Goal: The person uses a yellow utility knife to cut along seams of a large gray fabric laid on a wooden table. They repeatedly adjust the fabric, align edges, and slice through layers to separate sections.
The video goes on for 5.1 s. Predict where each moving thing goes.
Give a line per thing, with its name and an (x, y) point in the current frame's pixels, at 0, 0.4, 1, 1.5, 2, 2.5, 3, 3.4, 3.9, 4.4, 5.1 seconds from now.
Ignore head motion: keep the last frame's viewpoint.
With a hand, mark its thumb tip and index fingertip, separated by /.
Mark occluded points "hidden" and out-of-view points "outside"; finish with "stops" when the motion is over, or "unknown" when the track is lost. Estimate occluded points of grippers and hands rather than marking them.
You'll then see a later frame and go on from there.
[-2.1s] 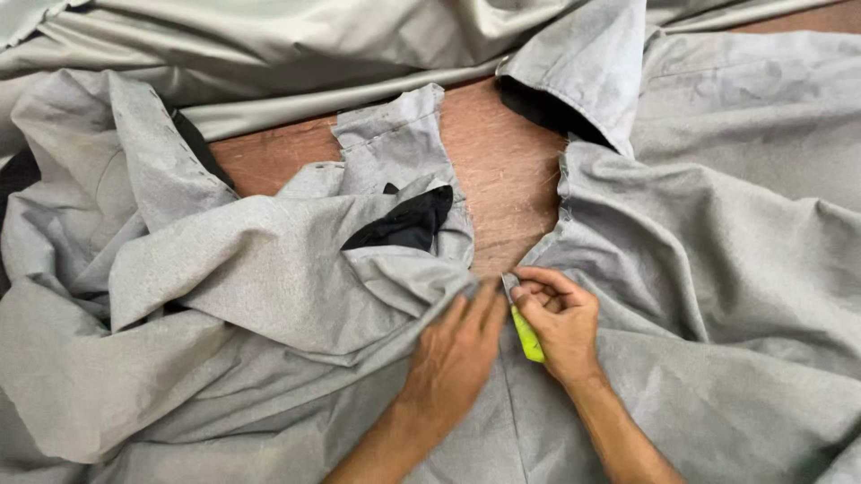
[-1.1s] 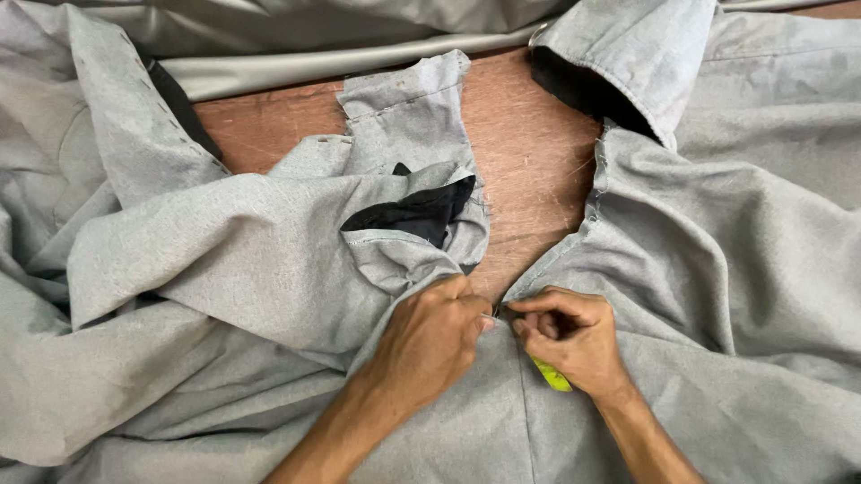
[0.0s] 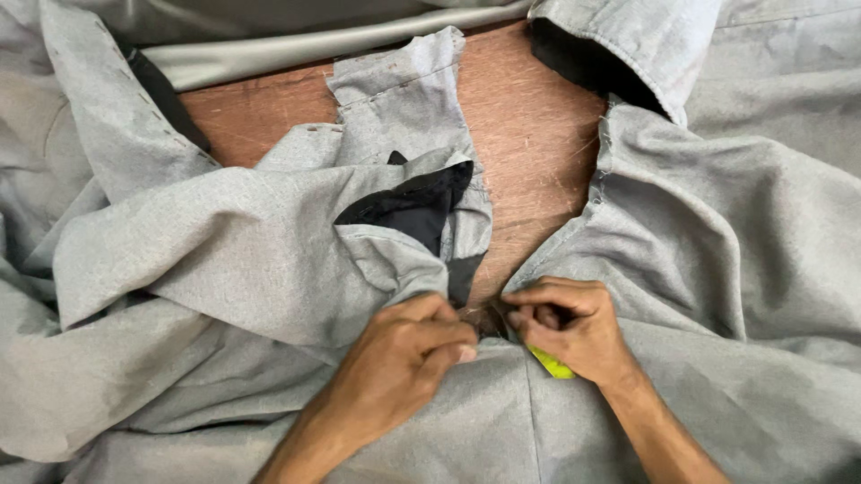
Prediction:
yellow utility knife: (543, 358) (575, 357) (557, 393) (561, 398) (564, 394) (559, 421) (565, 427) (551, 408) (559, 441) (551, 442) (572, 424)
large gray fabric cover: (457, 329) (451, 325) (457, 316) (452, 319) (441, 323) (457, 317) (451, 324) (435, 322) (454, 322) stops
left hand: (466, 346)/(470, 341) (495, 360)/(486, 319) (487, 365)/(483, 355) (477, 378)/(476, 373) (472, 396)/(472, 354) (485, 393)/(475, 394) (466, 415)/(470, 409) (465, 428)/(466, 420) (500, 415)/(490, 376) (496, 424)/(491, 419) (473, 442)/(470, 425)
right hand: (520, 323)/(510, 301) (547, 318)/(544, 297) (522, 353)/(511, 334) (525, 361)/(512, 344) (540, 354)/(533, 333) (527, 379)/(517, 361) (525, 385)/(514, 369) (527, 371)/(518, 352) (537, 397)/(533, 375) (524, 401)/(515, 382) (552, 387)/(547, 364)

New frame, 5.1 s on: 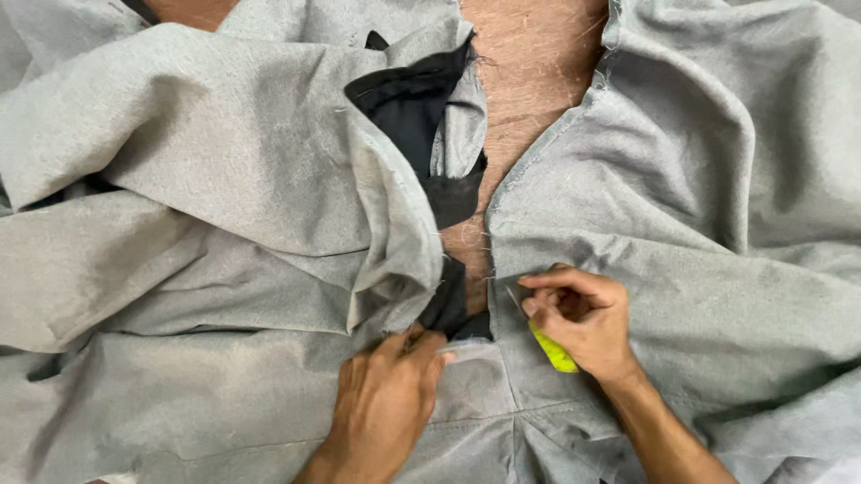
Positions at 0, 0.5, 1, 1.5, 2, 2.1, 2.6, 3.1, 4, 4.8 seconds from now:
yellow utility knife: (548, 344) (535, 406) (537, 418) (543, 415) (550, 376) (526, 399) (512, 399) (515, 405) (522, 409) (545, 365)
large gray fabric cover: (436, 235) (450, 254) (460, 260) (469, 250) (445, 226) (443, 228) (457, 228) (453, 235) (470, 250) (472, 239)
left hand: (445, 359)/(443, 343) (463, 394)/(475, 360) (473, 407)/(471, 401) (471, 411)/(469, 405) (474, 384)/(470, 351) (472, 382)/(461, 362) (466, 389)/(463, 379) (459, 390)/(457, 384) (440, 411)/(448, 400) (439, 406)/(462, 364)
right hand: (531, 309)/(527, 286) (521, 372)/(515, 355) (513, 379)/(504, 361) (516, 376)/(507, 360) (528, 344)/(524, 325) (512, 354)/(508, 335) (490, 367)/(482, 347) (488, 371)/(479, 352) (493, 379)/(482, 362) (526, 334)/(522, 317)

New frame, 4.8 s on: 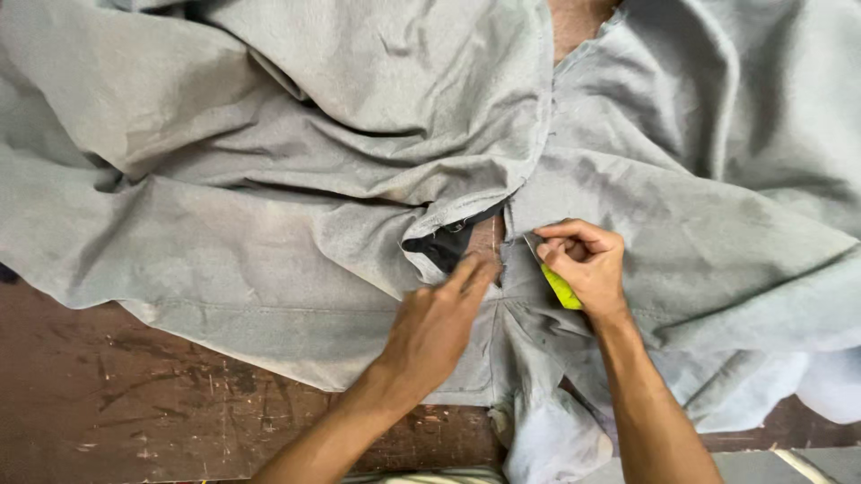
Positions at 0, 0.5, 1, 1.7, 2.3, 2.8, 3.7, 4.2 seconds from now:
yellow utility knife: (556, 281) (524, 328) (524, 329) (519, 323) (577, 368) hidden hidden hidden
large gray fabric cover: (504, 137) (496, 140) (489, 151) (482, 154) (484, 198) (434, 237) (427, 233) (427, 233)
left hand: (450, 303)/(477, 269) (479, 293)/(477, 291) (472, 289)/(475, 290) (469, 301)/(473, 303) (402, 360)/(406, 336) (343, 381)/(363, 369) (344, 395)/(351, 379) (345, 386)/(350, 372)
right hand: (541, 250)/(540, 234) (508, 295)/(504, 280) (506, 294)/(501, 278) (501, 290)/(497, 275) (583, 337)/(577, 315) (501, 431)/(535, 400) (498, 408)/(531, 387) (502, 401)/(537, 381)

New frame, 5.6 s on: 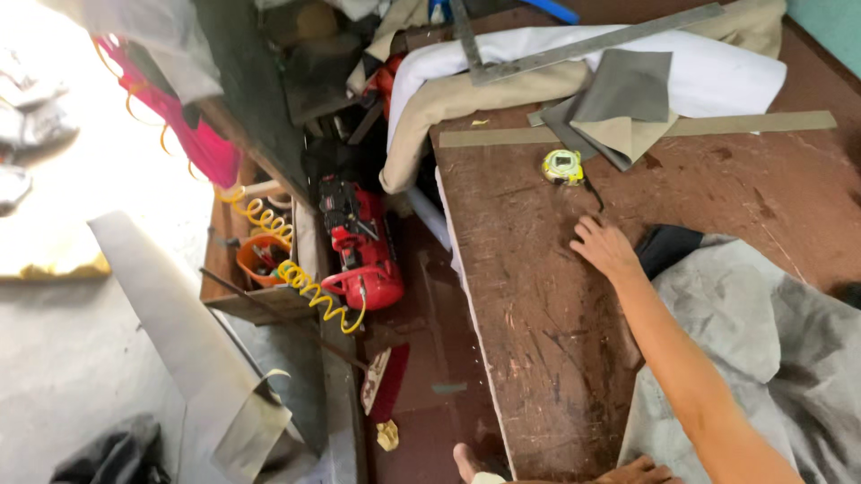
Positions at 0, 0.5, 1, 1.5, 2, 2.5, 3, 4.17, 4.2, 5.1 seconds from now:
large gray fabric cover: (794, 390) (794, 390) (794, 390) (794, 390) outside outside outside outside outside outside
yellow tape measure: (562, 167) (552, 172) outside hidden hidden hidden hidden hidden hidden hidden
left hand: outside/(677, 480) outside outside/(654, 479) outside/(711, 479) outside outside outside outside outside outside
right hand: (583, 248)/(580, 246) (657, 216)/(639, 205) (629, 431)/(638, 424) outside outside outside outside outside outside outside

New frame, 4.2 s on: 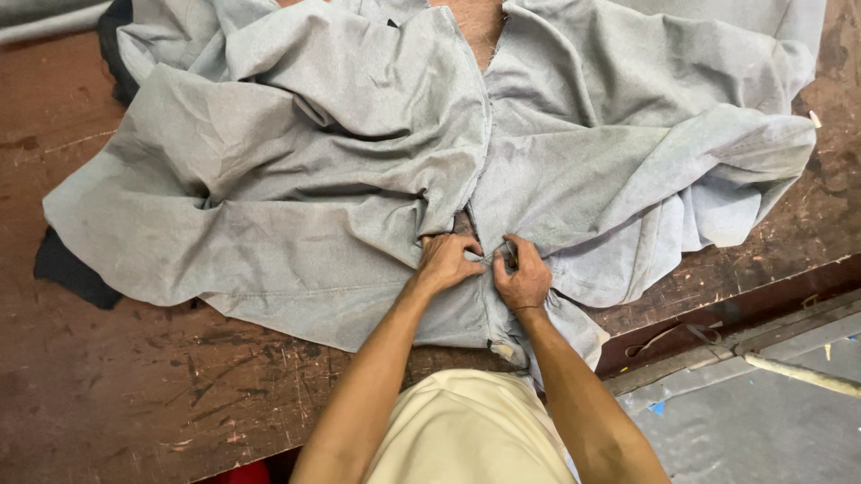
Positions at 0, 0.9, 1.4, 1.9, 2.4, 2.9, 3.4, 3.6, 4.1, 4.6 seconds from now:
yellow utility knife: (509, 257) (551, 285) (554, 295) (558, 294) (543, 286) (504, 288) (510, 266) (519, 282) (542, 312) (538, 321)
large gray fabric cover: (455, 148) (422, 163) (410, 160) (422, 164) (422, 175) (414, 174) (420, 163) (417, 159) (425, 161) (454, 161)
left hand: (482, 267)/(478, 255) (478, 266)/(477, 257) (433, 221)/(390, 193) (438, 242)/(420, 205) (479, 275)/(478, 262) (477, 276)/(479, 266) (478, 279)/(476, 260) (485, 321)/(489, 292) (485, 335)/(500, 324) (478, 325)/(485, 320)
right hand: (498, 251)/(508, 235) (532, 289)/(534, 278) (533, 297)/(534, 290) (535, 294)/(536, 288) (550, 279)/(528, 278) (501, 270)/(498, 269) (506, 248)/(505, 241) (517, 264)/(515, 259) (536, 294)/(536, 286) (498, 344)/(502, 325)

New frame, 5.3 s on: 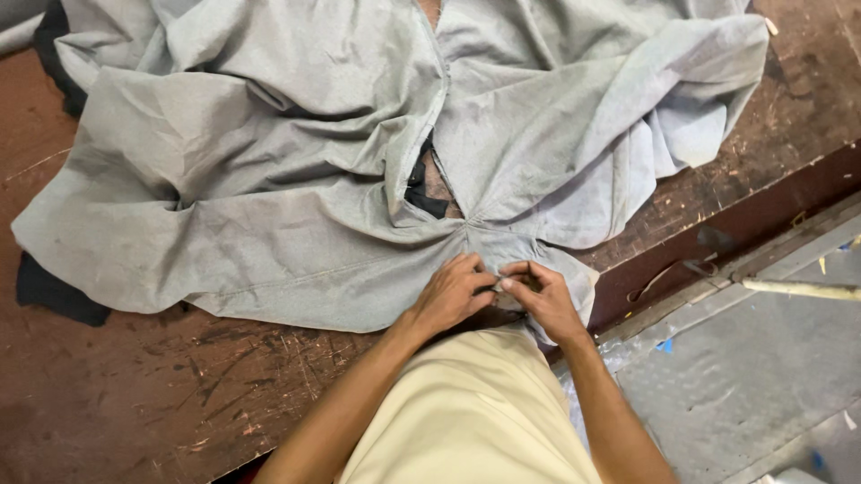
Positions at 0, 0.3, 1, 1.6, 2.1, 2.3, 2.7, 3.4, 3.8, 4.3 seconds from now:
yellow utility knife: (518, 288) (516, 294) (502, 310) (517, 255) (496, 268) (497, 268) (494, 266) (503, 263) (495, 266) (503, 263)
large gray fabric cover: (410, 110) (417, 105) (420, 114) (417, 109) (422, 115) (421, 112) (421, 115) stops
left hand: (493, 302)/(495, 283) (469, 287)/(471, 277) (473, 288)/(474, 279) (467, 291)/(470, 280) stops
right hand: (505, 285)/(502, 273) (517, 271)/(502, 262) (506, 288)/(504, 265) (514, 273)/(507, 273) (486, 281)/(493, 276) (485, 280)/(493, 276) (481, 279)/(490, 276) (488, 274)/(496, 275) (483, 278)/(491, 278) (491, 275)/(498, 276)

